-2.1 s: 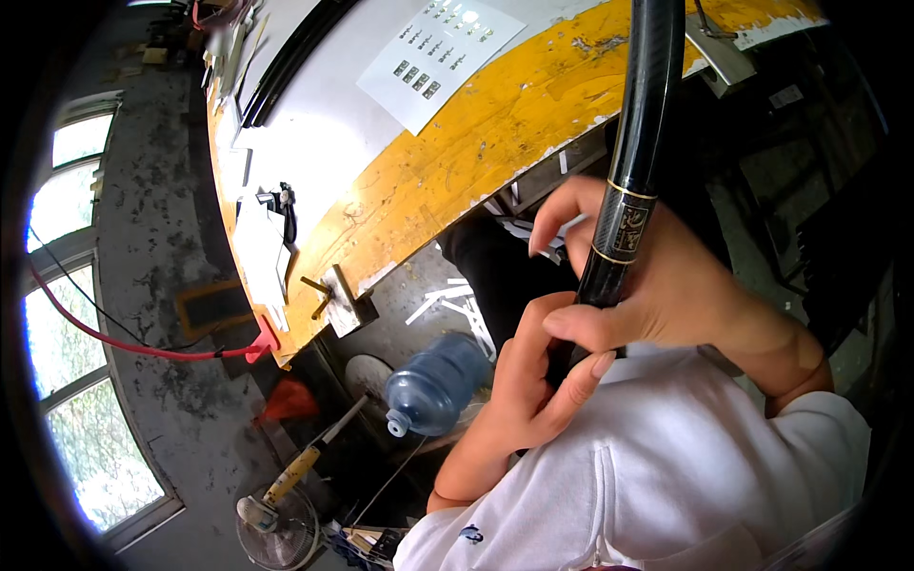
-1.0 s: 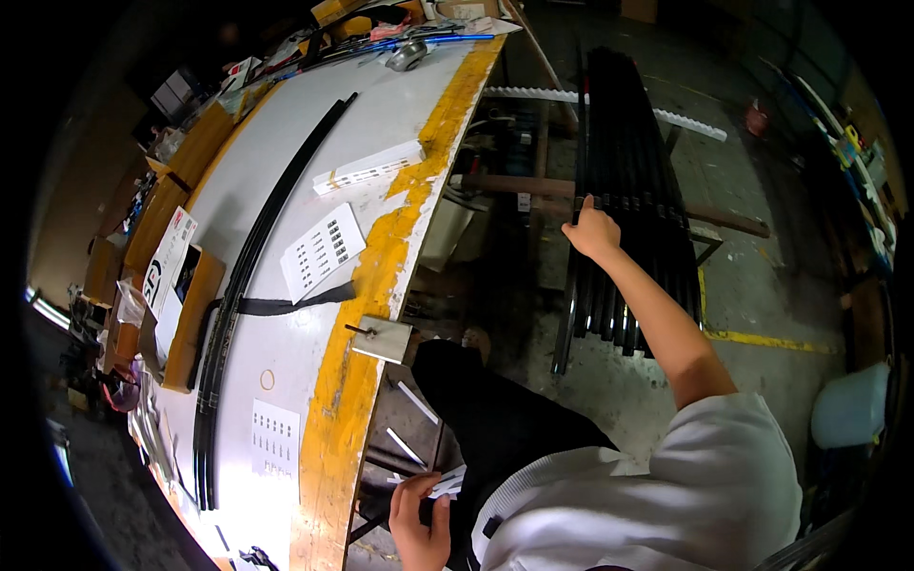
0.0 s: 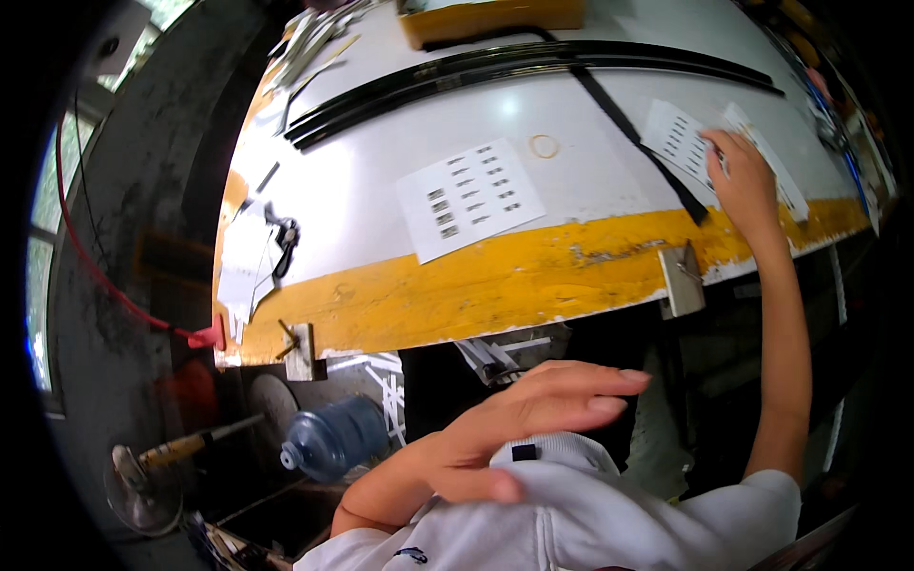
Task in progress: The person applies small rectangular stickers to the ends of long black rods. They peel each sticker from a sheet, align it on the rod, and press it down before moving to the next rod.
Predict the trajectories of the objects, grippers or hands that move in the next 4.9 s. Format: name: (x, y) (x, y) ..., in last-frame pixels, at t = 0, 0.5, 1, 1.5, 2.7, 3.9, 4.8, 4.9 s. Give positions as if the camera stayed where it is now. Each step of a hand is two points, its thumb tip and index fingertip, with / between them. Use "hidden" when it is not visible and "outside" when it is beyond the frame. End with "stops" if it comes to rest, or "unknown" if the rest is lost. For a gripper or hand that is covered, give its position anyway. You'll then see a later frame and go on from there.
long black rod: (528, 74) (460, 81) (442, 115) (416, 319) (443, 312) stops
left hand: (537, 482)/(623, 402) (385, 501)/(468, 389) (400, 272)/(356, 210) (383, 338)/(371, 306) (375, 294)/(380, 252) (434, 236)/(430, 180) stops
right hand: (715, 152)/(708, 131) (579, 69)/(559, 56) (671, 89)/(651, 62) (678, 268)/(662, 248) (514, 212)/(504, 186) (466, 197)/(465, 184) (456, 178)/(467, 176) (456, 178)/(466, 175)

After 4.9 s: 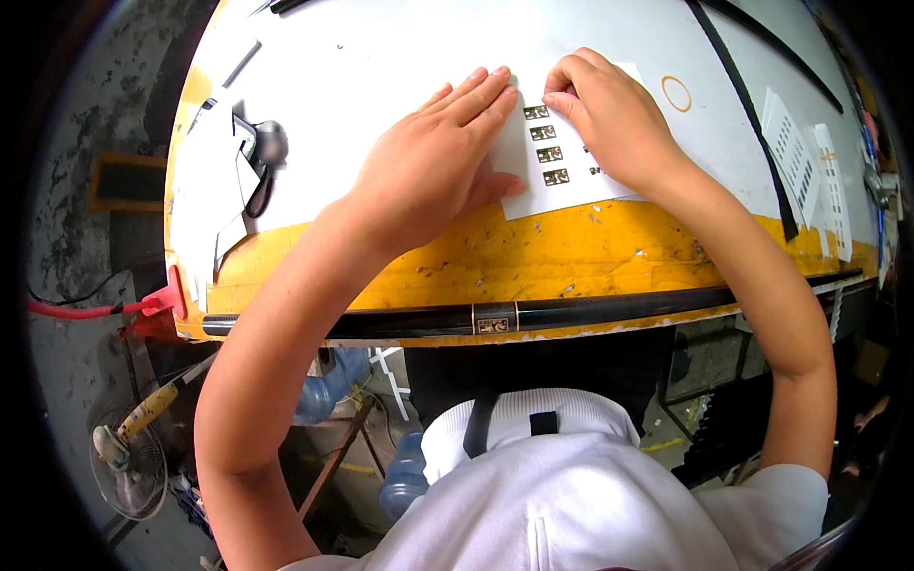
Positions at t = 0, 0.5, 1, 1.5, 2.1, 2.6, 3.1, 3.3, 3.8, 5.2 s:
small rectangular gold sticker: (536, 113) (531, 117) (644, 240) (644, 433) (582, 449) (523, 399) (495, 328) (496, 325) (496, 327) (504, 326)
left hand: (509, 170)/(516, 89) (515, 174)/(509, 77) (514, 106)/(514, 26) (604, 401)/(587, 405) (551, 435)/(531, 432) (473, 389)/(458, 398) (456, 324)/(436, 334) (454, 325)/(435, 335) (459, 334)/(432, 335) (452, 330)/(435, 355)
right hand: (548, 94)/(559, 93) (542, 101)/(547, 108) (665, 208)/(648, 214) (694, 400)/(673, 366) (613, 444)/(618, 432) (566, 385)/(576, 387) (540, 321)/(548, 323) (541, 317)/(546, 319) (547, 327)/(548, 329) (547, 321)/(553, 327)

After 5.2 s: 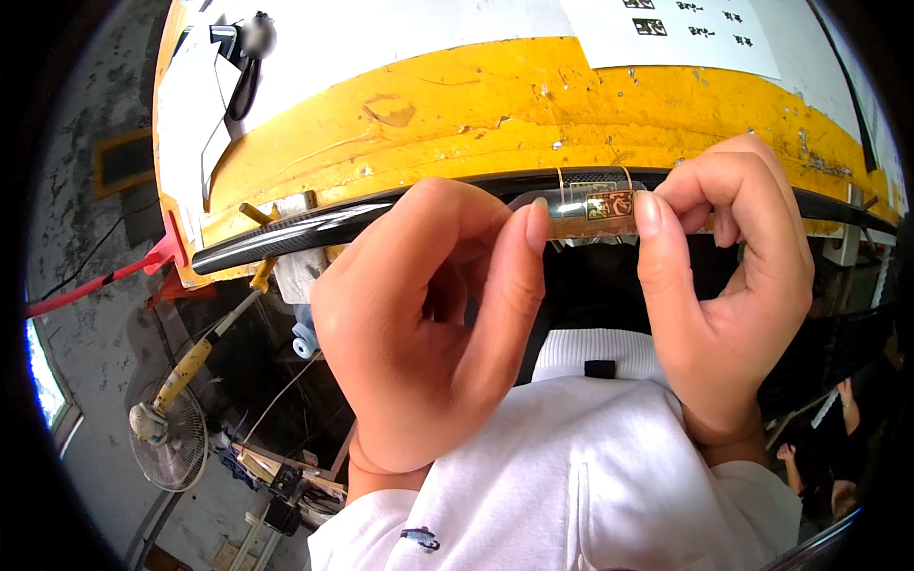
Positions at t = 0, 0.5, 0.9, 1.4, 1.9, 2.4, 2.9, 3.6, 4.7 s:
long black rod: (554, 187) (554, 187) (554, 187) (554, 187) (554, 187) (554, 187) (554, 187) (554, 187) (796, 186)
left hand: (521, 216)/(496, 257) (508, 213)/(488, 248) (508, 216)/(486, 249) (502, 213)/(482, 249) (524, 216)/(491, 252) (517, 215)/(491, 252) unknown
right hand: (660, 206)/(676, 213) (654, 203)/(669, 208) (650, 205)/(664, 209) (652, 210)/(664, 211) (656, 220)/(665, 216) (647, 218)/(656, 214) (646, 215)/(657, 214) (632, 284)/(588, 201) (714, 211)/(742, 168)

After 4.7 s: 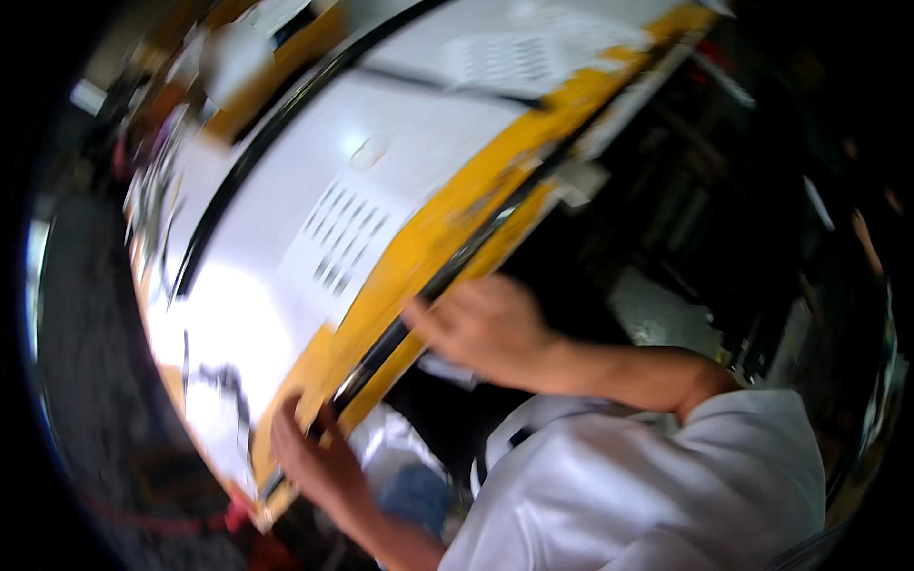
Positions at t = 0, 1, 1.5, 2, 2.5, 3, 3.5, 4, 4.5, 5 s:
long black rod: (478, 240) (474, 111) (543, 242) (551, 257) (554, 247) (712, 204) (716, 240) (698, 204) (709, 185) (703, 177)
small rectangular gold sticker: hidden hidden (550, 322) (621, 285) (678, 252) (720, 225) (737, 274) (703, 229) hidden hidden
left hand: (316, 412)/(298, 410) (484, 403)/(463, 369) (559, 409)/(529, 386) (552, 401)/(526, 381) (553, 399)/(533, 380) (629, 397)/(607, 351) (618, 435)/(608, 385) (635, 397)/(617, 357) (535, 369)/(533, 355) (512, 360)/(514, 352)
right hand: (433, 327)/(410, 303) (537, 320)/(515, 275) (534, 374)/(520, 357) (522, 343)/(508, 282) (524, 329)/(514, 285) (677, 273)/(692, 227) (681, 344)/(713, 248) (666, 280)/(691, 226) (690, 191)/(720, 176) (692, 169)/(703, 147)

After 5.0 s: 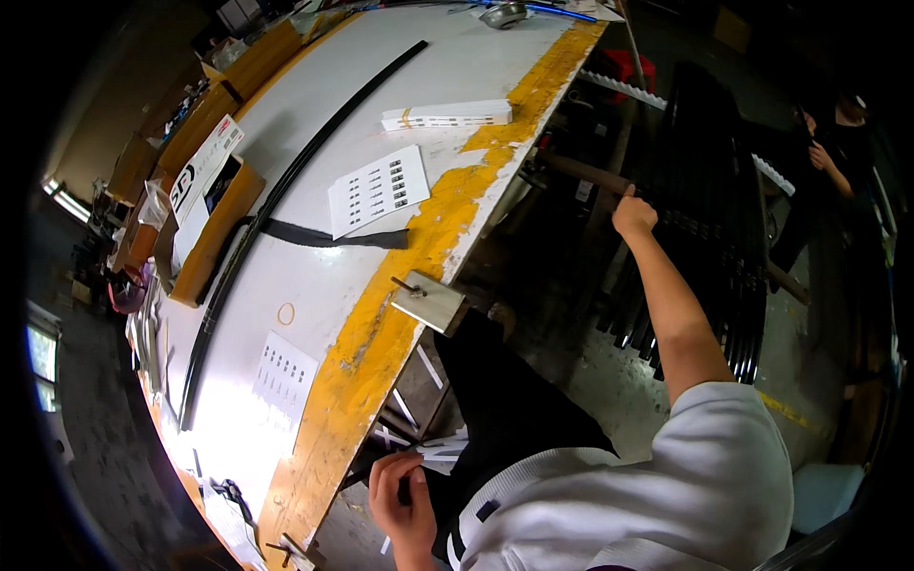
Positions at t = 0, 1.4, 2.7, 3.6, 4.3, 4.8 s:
long black rod: hidden (241, 277) (323, 474) stops
left hand: (414, 470)/(415, 463) (202, 556)/(236, 507) (311, 517)/(289, 505) (271, 438)/(257, 429) (267, 421)/(264, 421) (269, 426)/(265, 427)
right hand: (624, 210)/(633, 181) (269, 223)/(254, 223) (393, 338)/(360, 348) (292, 399)/(265, 373) (299, 412)/(268, 377) (298, 412)/(269, 378)

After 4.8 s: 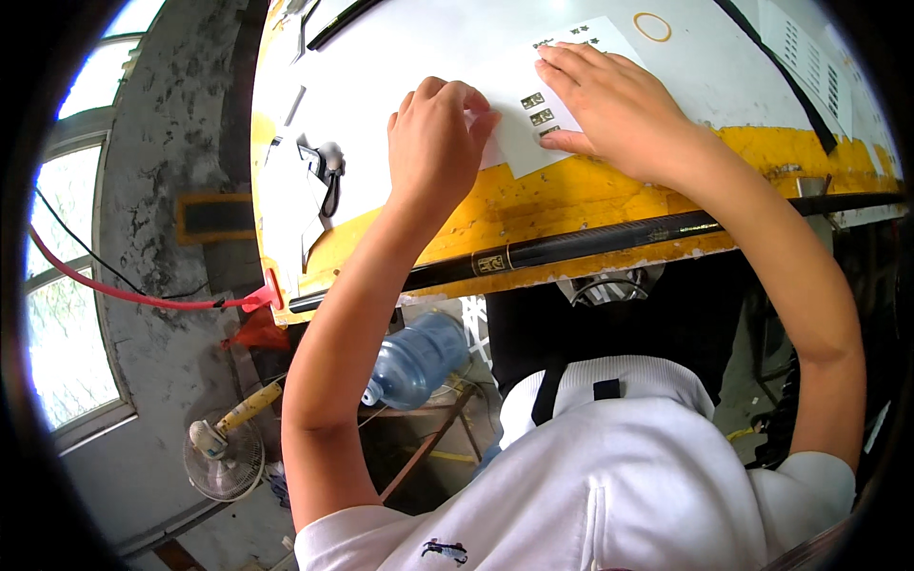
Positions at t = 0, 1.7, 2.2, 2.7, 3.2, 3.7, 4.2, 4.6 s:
small rectangular gold sticker: (531, 100) (531, 100) (527, 105) (496, 201) (528, 341) (518, 332) (502, 299) (511, 264)
left hand: (486, 112)/(474, 109) (501, 112)/(482, 100) (487, 113)/(485, 107) (473, 208)/(437, 199) (511, 351)/(464, 333) (480, 347)/(472, 349) (464, 304)/(456, 315) (478, 274)/(464, 287)
right hand: (552, 129)/(552, 60) (544, 131)/(545, 59) (544, 131)/(544, 61) (562, 102)/(564, 55) (563, 335)/(570, 325) (552, 332)/(558, 324) (538, 297)/(539, 297) (549, 263)/(545, 265)

